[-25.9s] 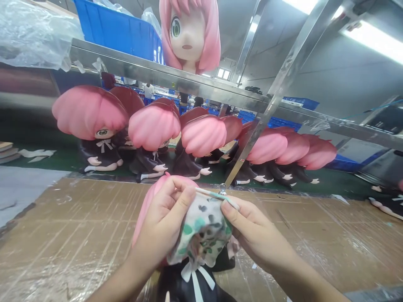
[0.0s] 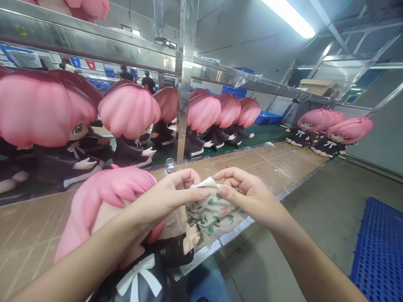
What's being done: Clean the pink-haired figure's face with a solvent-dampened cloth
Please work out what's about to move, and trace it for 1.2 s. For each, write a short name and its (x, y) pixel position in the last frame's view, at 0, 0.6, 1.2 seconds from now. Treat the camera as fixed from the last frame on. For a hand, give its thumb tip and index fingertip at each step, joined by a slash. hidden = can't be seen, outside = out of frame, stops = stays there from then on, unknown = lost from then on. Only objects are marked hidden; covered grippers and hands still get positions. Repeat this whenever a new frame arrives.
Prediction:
white cloth with green spots: (213, 211) (200, 206) (195, 209)
left hand: (212, 192)/(200, 191) (190, 169)/(187, 171) (201, 177)/(192, 173)
right hand: (217, 188)/(213, 183) (206, 203)/(204, 202) (207, 203)/(199, 209)

